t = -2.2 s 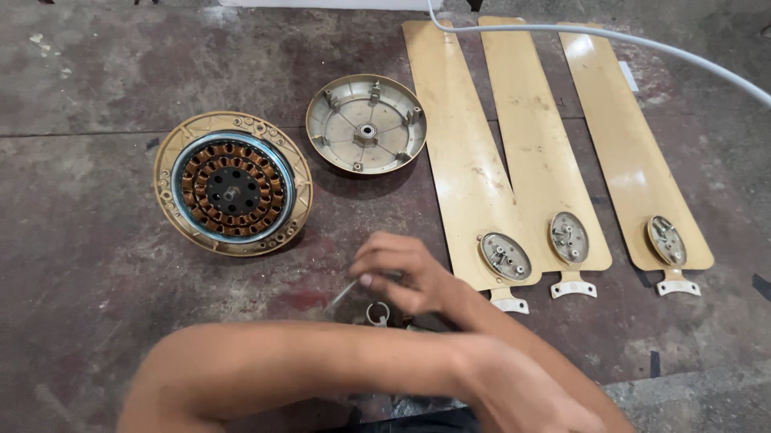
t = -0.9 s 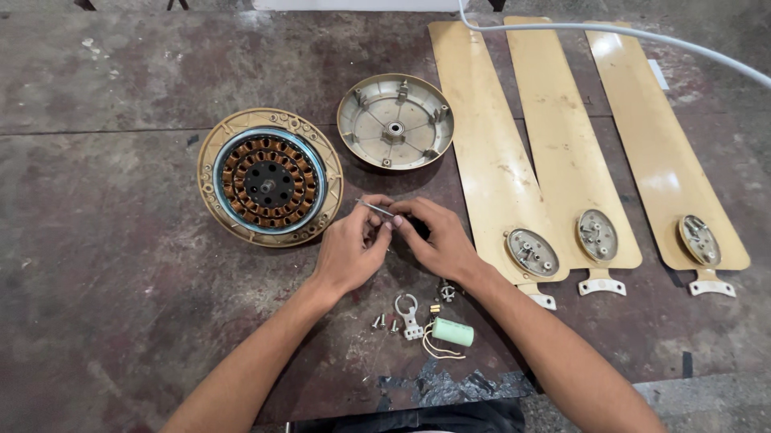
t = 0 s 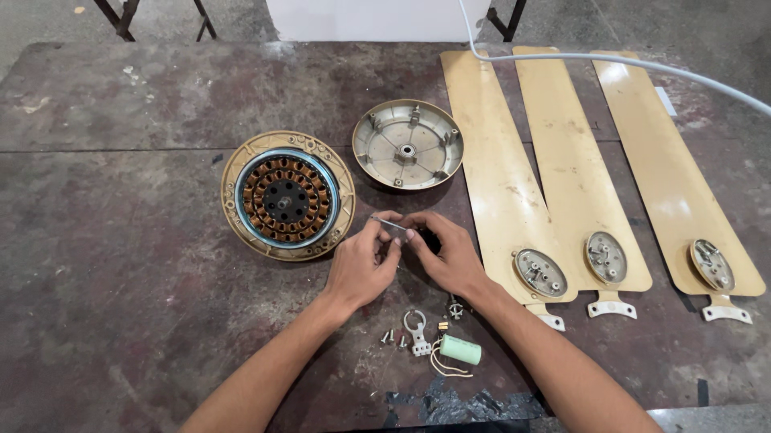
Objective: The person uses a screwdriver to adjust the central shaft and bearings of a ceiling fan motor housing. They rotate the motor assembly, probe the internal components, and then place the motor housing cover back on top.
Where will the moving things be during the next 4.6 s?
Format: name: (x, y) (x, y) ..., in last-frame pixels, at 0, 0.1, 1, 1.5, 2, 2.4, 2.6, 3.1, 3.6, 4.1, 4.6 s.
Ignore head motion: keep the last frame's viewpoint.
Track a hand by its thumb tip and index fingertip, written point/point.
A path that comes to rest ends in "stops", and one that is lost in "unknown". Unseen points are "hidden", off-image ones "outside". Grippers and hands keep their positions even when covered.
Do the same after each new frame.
fan motor assembly with copper coils: (288, 196) (288, 196) (288, 196) (291, 199) (297, 198) (297, 198) (307, 196) stops
black-handled screwdriver: (411, 232) (415, 231) (419, 231) (396, 233) (388, 234) (388, 232) (367, 227) (349, 226) (348, 238) (335, 257) (343, 257)
left hand: (397, 242)/(396, 216) (395, 242)/(393, 215) (202, 174)/(202, 162) (230, 168)/(253, 167) (236, 173)/(261, 173) (239, 178)/(263, 173) (248, 177)/(275, 175) (259, 183)/(277, 173) stops
right hand: (411, 235)/(409, 220) (412, 235)/(410, 220) (411, 234)/(411, 223) (409, 233)/(409, 222) (408, 232)/(406, 218) (407, 239)/(410, 219) (399, 238)/(394, 218) (389, 237)/(383, 218) (386, 246)/(380, 229) (375, 269)/(366, 252) (382, 264)/(375, 250)

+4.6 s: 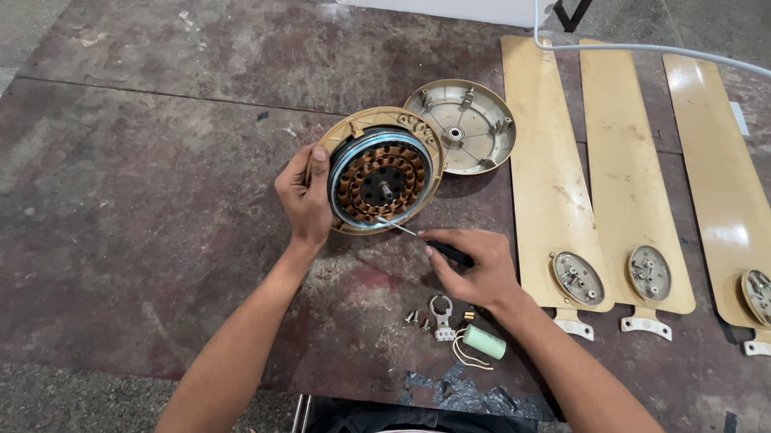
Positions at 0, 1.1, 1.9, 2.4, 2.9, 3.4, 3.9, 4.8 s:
fan motor assembly with copper coils: (379, 172) (391, 180) (404, 187) (404, 188) (403, 187) (411, 204) (420, 206) (415, 199)
black-handled screwdriver: (426, 241) (413, 216) stops
left hand: (319, 151)/(334, 142) (361, 173)/(357, 150) (381, 192)/(372, 152) (392, 189)/(372, 150) (349, 188)/(366, 151) (365, 198)/(373, 175) (374, 193)/(381, 175) (367, 174)/(378, 160)
right hand: (429, 250)/(423, 235) (451, 211)/(467, 168) (448, 211)/(474, 159) (441, 216)/(473, 161) (450, 207)/(473, 162) (471, 198)/(466, 189) (483, 196)/(479, 184) (460, 206)/(472, 167)

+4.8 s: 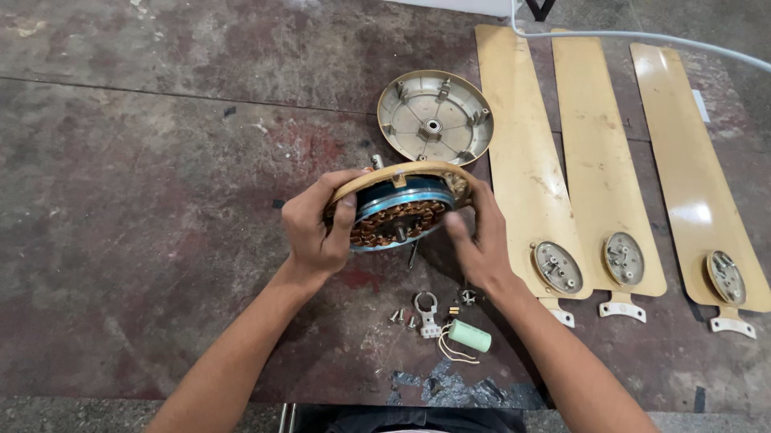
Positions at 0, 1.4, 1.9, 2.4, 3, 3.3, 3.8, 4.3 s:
fan motor assembly with copper coils: (399, 207) (393, 204) (395, 202) (392, 198) (396, 201) (390, 211) (403, 227) (414, 223)
left hand: (351, 188)/(361, 170) (373, 216)/(358, 174) (371, 213)/(358, 167) (363, 219)/(354, 167) (363, 201)/(360, 167) (342, 175)/(346, 160) (339, 176)/(362, 181) (322, 185)/(364, 193)
right hand: (447, 213)/(457, 171) (422, 225)/(456, 178) (421, 221)/(458, 169) (410, 229)/(457, 167) (444, 204)/(452, 171) (448, 210)/(442, 197) (482, 201)/(442, 197) (486, 204)/(457, 206)

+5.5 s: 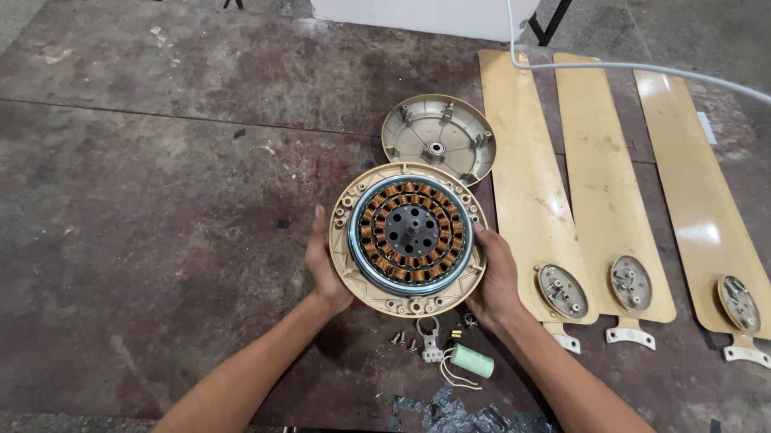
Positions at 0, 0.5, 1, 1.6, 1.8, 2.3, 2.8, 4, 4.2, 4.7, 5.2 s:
fan motor assembly with copper coils: (408, 239) (411, 244) (414, 245) (410, 251) (411, 249) (405, 253) (403, 257) (401, 253) (402, 254) (402, 259) (398, 254)
left hand: (314, 213)/(370, 213) (366, 285)/(383, 266) (368, 284)/(389, 267) (367, 281)/(384, 261) (364, 279)/(381, 258) (368, 260)/(380, 252) (368, 255)/(381, 249) (364, 268)/(381, 262) stops
right hand: (480, 227)/(454, 227) (490, 230)/(464, 236) (495, 229)/(466, 230) (492, 229)/(463, 232) (493, 230)/(465, 231) (481, 231)/(451, 223) (480, 234)/(449, 219) (477, 243)/(445, 218) (480, 251)/(455, 226) (474, 250)/(450, 225) (471, 240)/(449, 214)

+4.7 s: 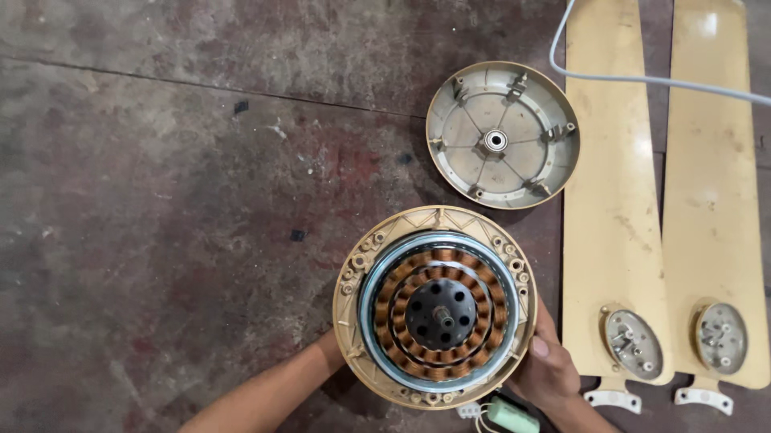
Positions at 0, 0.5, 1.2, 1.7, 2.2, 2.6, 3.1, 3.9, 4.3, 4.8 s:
left hand: (390, 299)/(409, 295) (385, 299)/(405, 292) (377, 296)/(396, 286) (378, 298)/(398, 286) (388, 313)/(409, 298) (389, 300)/(408, 292) (381, 302)/(401, 286) (392, 311)/(412, 298) (387, 307)/(404, 290) (391, 319)/(409, 303)
right hand: (535, 340)/(500, 276) (536, 340)/(501, 268) stops

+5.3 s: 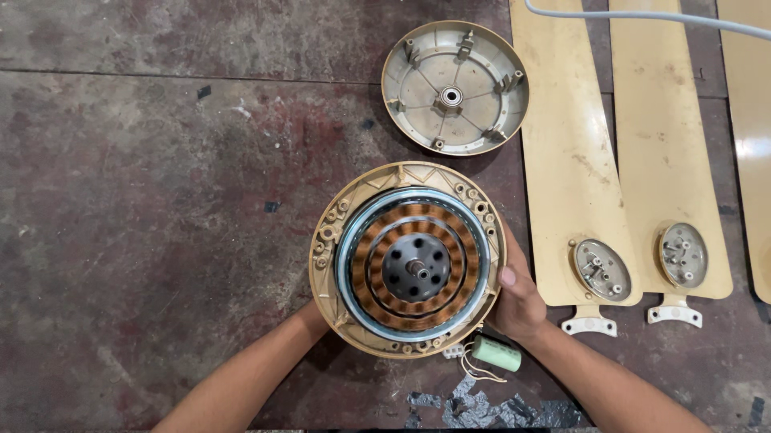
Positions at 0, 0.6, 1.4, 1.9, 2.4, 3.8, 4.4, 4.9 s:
fan motor assembly with copper coils: (407, 260) (410, 261) (412, 260) (409, 261) (409, 258) (411, 258) (407, 260) (426, 251)
left hand: (371, 273)/(389, 256) (373, 277)/(389, 263) (374, 277)/(389, 263) (373, 274)/(390, 258) (373, 272)/(387, 257) (374, 272)/(389, 260) (372, 271)/(387, 260) (383, 262)/(400, 251)

